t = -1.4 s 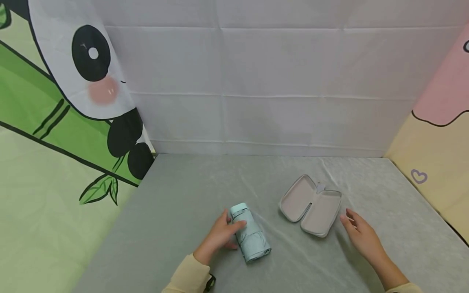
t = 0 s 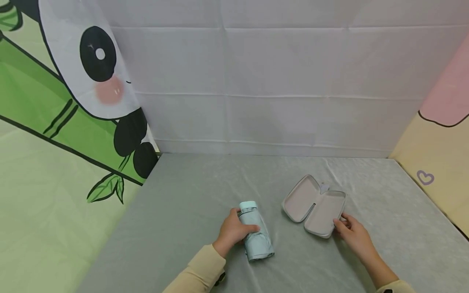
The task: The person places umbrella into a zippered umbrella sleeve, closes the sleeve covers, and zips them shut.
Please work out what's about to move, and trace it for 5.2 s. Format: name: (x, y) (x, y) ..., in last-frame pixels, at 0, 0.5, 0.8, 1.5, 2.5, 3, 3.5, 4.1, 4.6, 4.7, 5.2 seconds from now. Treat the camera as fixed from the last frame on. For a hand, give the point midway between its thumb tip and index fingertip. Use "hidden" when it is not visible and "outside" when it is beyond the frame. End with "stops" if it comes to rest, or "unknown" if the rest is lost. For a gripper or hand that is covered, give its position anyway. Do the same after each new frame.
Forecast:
light blue folded umbrella: (256, 232) (255, 233) (254, 233) (250, 232) (246, 217) (247, 214) (248, 214) (244, 215) (245, 212) (245, 212) (252, 211)
left hand: (242, 217) (242, 218) (242, 218) (238, 217) (234, 203) (235, 201) (235, 199) (232, 199) (232, 196) (233, 196) (239, 196)
right hand: (330, 216) (329, 219) (329, 219) (328, 224) (328, 224) (329, 221) (329, 221) (328, 226) stops

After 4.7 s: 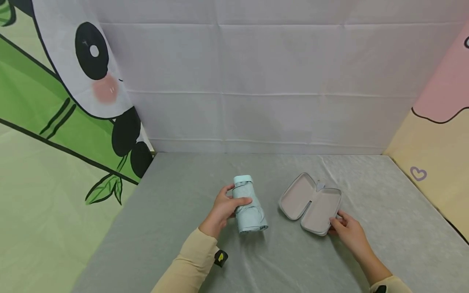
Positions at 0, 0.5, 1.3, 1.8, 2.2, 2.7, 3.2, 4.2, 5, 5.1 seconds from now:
light blue folded umbrella: (248, 205) (254, 203) (266, 206) (268, 207) (269, 210) (270, 213) (270, 214) (279, 207) (285, 207) (286, 206)
left hand: (236, 190) (241, 190) (253, 192) (256, 192) unknown
right hand: (326, 214) (325, 212) (333, 216) (335, 219) (333, 220) (331, 227) (329, 227) (330, 221) stops

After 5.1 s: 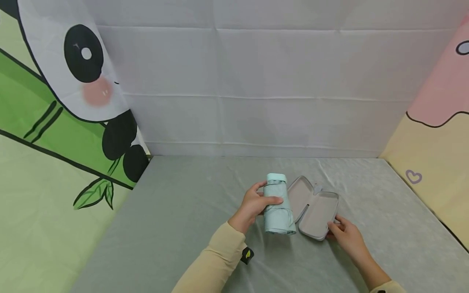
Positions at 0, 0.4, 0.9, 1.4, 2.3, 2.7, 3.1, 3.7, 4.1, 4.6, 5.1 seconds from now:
light blue folded umbrella: (278, 204) (279, 204) (282, 203) (283, 203) (287, 203) (290, 204) (291, 204) (293, 204) stops
left hand: (267, 189) (268, 189) (271, 188) (272, 188) (277, 189) (279, 189) (281, 189) (284, 189) (285, 188) stops

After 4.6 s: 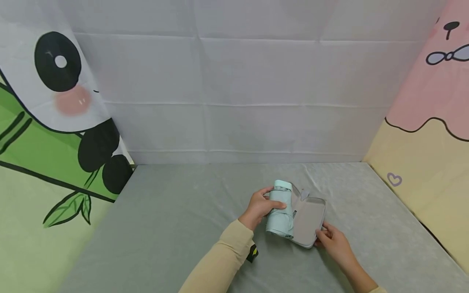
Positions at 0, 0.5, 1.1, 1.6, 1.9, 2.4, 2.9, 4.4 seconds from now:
left hand: (273, 195) (274, 195) (274, 195) (275, 196) (274, 196) (274, 197) (274, 197) (270, 211)

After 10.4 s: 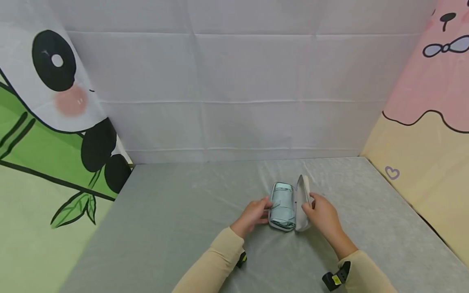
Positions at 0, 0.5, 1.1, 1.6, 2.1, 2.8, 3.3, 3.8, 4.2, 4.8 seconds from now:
left hand: (264, 201) (265, 202) (267, 204) (271, 203) (270, 202) (269, 204) (270, 210) (276, 211) stops
right hand: (302, 198) (293, 199) (285, 205) (282, 205) (279, 206) (276, 211) (277, 215) (289, 216) (286, 224) (284, 223)

